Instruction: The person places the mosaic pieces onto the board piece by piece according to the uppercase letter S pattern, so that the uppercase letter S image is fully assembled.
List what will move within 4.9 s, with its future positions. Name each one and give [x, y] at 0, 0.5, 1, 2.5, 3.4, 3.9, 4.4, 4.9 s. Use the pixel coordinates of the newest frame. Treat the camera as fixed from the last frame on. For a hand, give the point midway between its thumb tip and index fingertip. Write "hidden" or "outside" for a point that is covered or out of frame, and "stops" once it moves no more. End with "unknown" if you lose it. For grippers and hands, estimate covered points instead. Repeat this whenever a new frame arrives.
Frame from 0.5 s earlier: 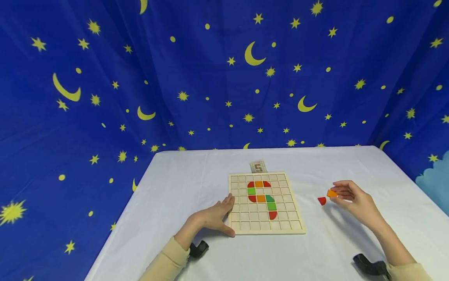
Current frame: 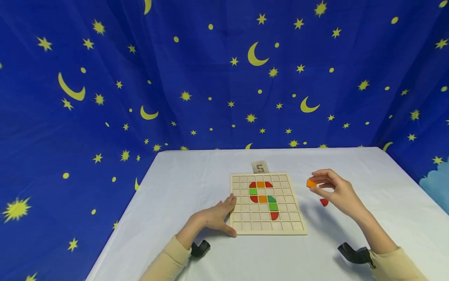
orange square tile: [311, 183] [284, 189] [269, 203] [266, 216] stops
right hand: [310, 182] [282, 188] [266, 201] [270, 196] [324, 184] [323, 195] [319, 197] [316, 196]

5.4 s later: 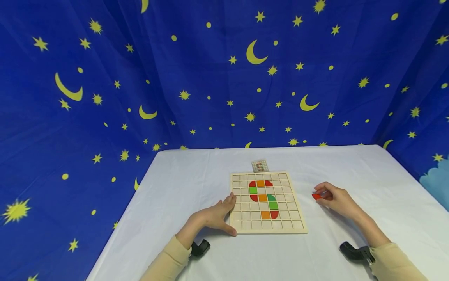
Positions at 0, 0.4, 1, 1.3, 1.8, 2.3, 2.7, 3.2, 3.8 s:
red quarter-circle tile: [316, 196] [315, 182] [282, 186] [267, 194] [257, 209] [255, 213] [255, 213] [254, 214] hidden
right hand: [315, 194] [313, 183] [282, 185] [265, 194] [252, 209] [251, 214] stops

